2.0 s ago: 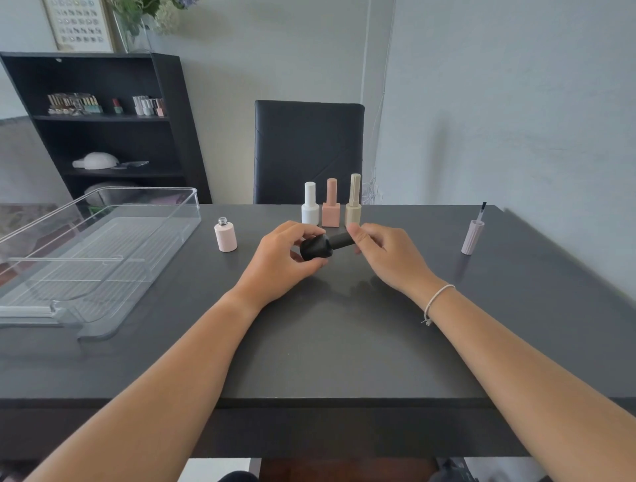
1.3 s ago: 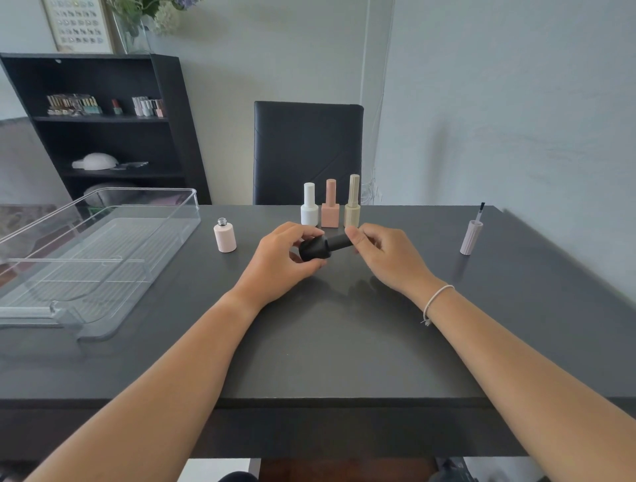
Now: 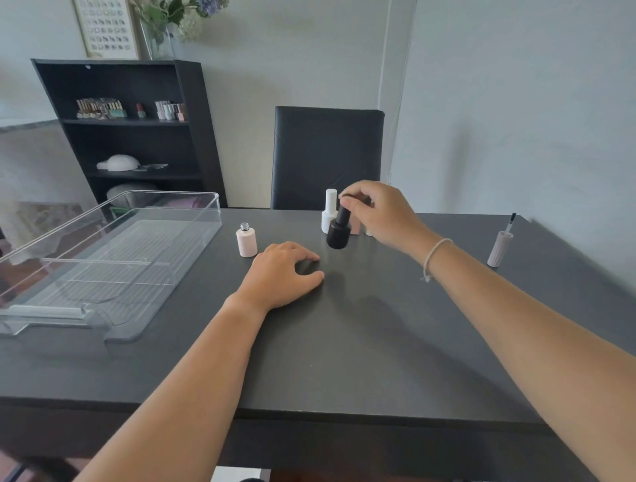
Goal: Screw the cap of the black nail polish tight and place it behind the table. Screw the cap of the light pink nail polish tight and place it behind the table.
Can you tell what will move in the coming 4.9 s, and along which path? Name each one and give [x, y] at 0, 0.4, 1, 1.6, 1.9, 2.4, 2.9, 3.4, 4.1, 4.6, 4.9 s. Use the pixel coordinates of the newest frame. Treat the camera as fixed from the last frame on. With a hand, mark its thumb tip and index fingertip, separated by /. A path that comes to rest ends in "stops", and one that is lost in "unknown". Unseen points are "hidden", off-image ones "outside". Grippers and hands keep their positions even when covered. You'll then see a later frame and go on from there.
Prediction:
black nail polish bottle: [340, 230] [312, 216] stops
light pink nail polish bottle: [246, 241] [246, 241] [246, 241] [246, 241] [246, 241] [268, 236] [306, 242] [313, 245] [330, 256] [332, 257] [337, 261]
light pink brush cap: [500, 248] [500, 248] [500, 248] [500, 248] [500, 248] [500, 248] [500, 248] [456, 246] [407, 248] [405, 249] [398, 252]
left hand: [321, 273]/[319, 258] [320, 271]/[318, 257] [320, 269]/[319, 257] [305, 249]/[307, 243] [258, 233]/[231, 211] [274, 239]/[266, 223] [312, 251]/[309, 229] [320, 254]/[318, 231] [340, 264]/[341, 242] [342, 267]/[344, 243] [347, 270]/[352, 248]
right hand: [344, 199]/[340, 203] [313, 187]/[305, 185] [313, 189]/[307, 187] [335, 202]/[329, 196] [369, 235]/[365, 228] [418, 232]/[414, 224] [486, 227]/[513, 220] [455, 235]/[453, 234] [394, 250]/[391, 244] [391, 253]/[389, 247] [385, 256]/[383, 249]

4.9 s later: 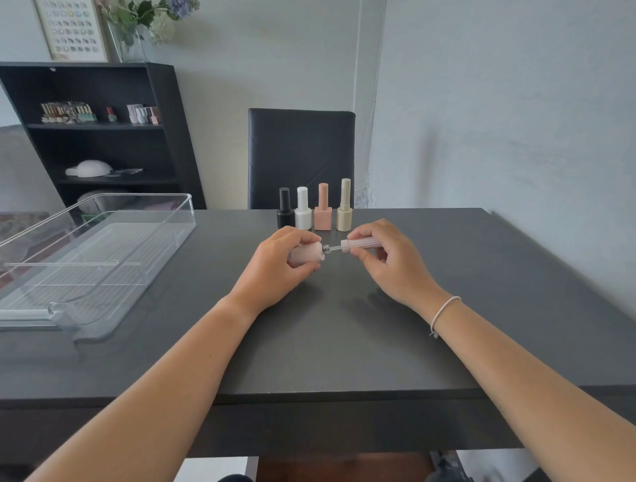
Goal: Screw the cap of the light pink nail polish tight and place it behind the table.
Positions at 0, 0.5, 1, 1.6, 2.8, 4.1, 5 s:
light pink nail polish bottle: [306, 254] [312, 256] [313, 258] [313, 260] [312, 260] [312, 259] [364, 220]
light pink brush cap: [362, 244] [349, 251] [352, 253] [347, 258] [350, 256] [347, 251] [366, 196]
left hand: [316, 264]/[320, 242] [322, 268]/[327, 246] [323, 269]/[331, 247] [324, 270]/[332, 250] [322, 269]/[330, 248] [324, 269]/[331, 245] [332, 277]/[330, 263]
right hand: [351, 248]/[349, 242] [343, 260]/[342, 252] [342, 256]/[345, 252] [346, 243]/[355, 263] [345, 254]/[355, 259] [348, 245]/[355, 253] [361, 184]/[364, 190]

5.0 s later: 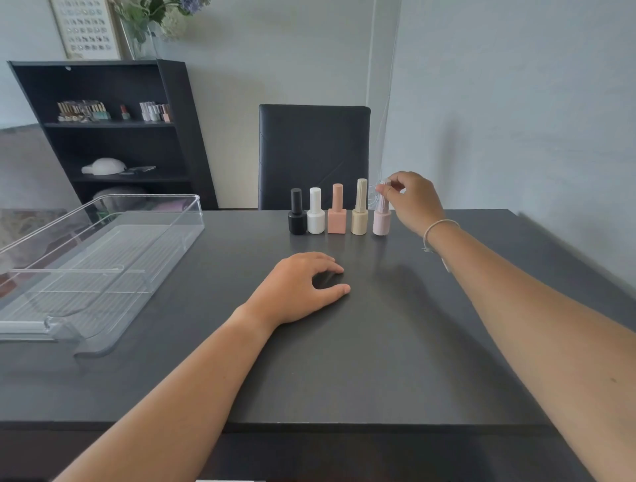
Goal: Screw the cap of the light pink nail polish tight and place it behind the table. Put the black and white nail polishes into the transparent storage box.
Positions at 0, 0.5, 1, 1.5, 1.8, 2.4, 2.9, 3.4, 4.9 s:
black nail polish bottle: [297, 217] [297, 217] [297, 217] [297, 217] [297, 215] [226, 174] [134, 194] [162, 214] [167, 213]
white nail polish bottle: [316, 216] [316, 216] [316, 216] [316, 216] [316, 214] [267, 192] [160, 185] [181, 213] [186, 213]
left hand: [347, 286]/[344, 270] [349, 286]/[346, 270] [331, 256]/[332, 241] [294, 203]/[295, 186] [298, 197]/[297, 187] [227, 149]/[226, 140] [131, 172]/[130, 162] [159, 193]/[157, 185] [308, 160]/[312, 150]
right hand: [378, 184]/[382, 191] [376, 184]/[379, 190] [350, 170]/[348, 160] [314, 191]/[309, 186] [316, 190]/[310, 187] [266, 165]/[261, 161] [154, 155]/[155, 153] [171, 186]/[173, 185] [357, 161]/[353, 154]

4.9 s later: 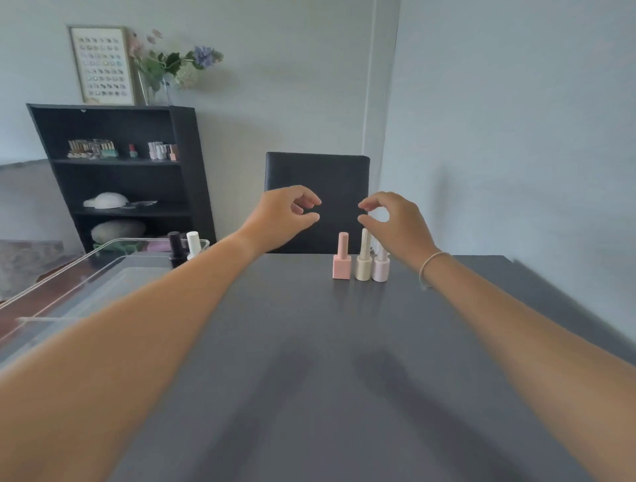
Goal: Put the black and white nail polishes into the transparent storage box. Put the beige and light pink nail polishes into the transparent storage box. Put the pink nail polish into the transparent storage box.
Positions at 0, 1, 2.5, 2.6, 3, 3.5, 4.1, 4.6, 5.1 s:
light pink nail polish bottle: [381, 269] [380, 269] [144, 255] [145, 258] [155, 258] [161, 262] stops
light pink brush cap: [383, 249] [383, 245] [141, 225] [139, 230] [149, 234] [156, 239] stops
beige nail polish bottle: [364, 260] [366, 259] [108, 251] [110, 255] [133, 255] [140, 256] stops
left hand: [317, 213]/[321, 204] [368, 232]/[372, 230] [109, 213]/[108, 211] [111, 220]/[110, 217] [133, 224]/[133, 220] [142, 224]/[140, 221] [144, 210]/[146, 203] [263, 219]/[267, 214] [346, 247]/[349, 221]
right hand: [362, 215]/[358, 208] [382, 232]/[385, 233] [134, 205]/[139, 205] [131, 212]/[136, 212] [143, 220]/[146, 219] [148, 222]/[153, 222] [170, 217]/[173, 210] [314, 267]/[315, 264] [374, 286]/[378, 277]

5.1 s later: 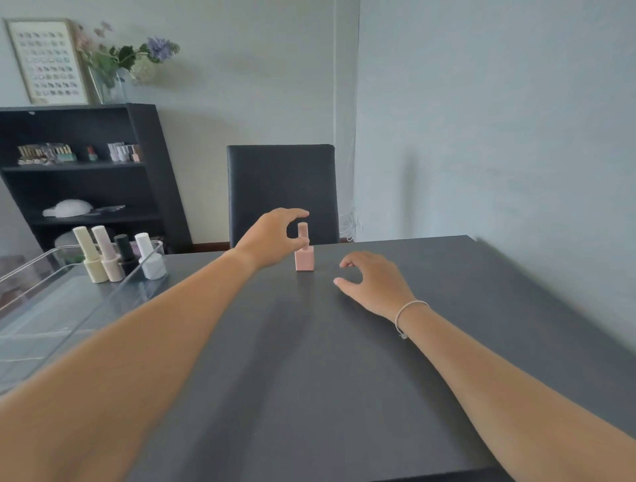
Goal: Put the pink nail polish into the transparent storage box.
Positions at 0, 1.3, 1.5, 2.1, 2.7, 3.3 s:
square pink nail polish bottle: [304, 252] [191, 213] [116, 217] [27, 260] [68, 267] [75, 266]
left hand: [306, 238]/[308, 211] [176, 181]/[184, 170] [97, 183]/[107, 170] [5, 228]/[17, 218] [50, 242]/[63, 235] [62, 238]/[71, 233]
right hand: [336, 277]/[341, 267] [234, 276]/[237, 268] [150, 286]/[155, 271] [92, 304]/[102, 297] stops

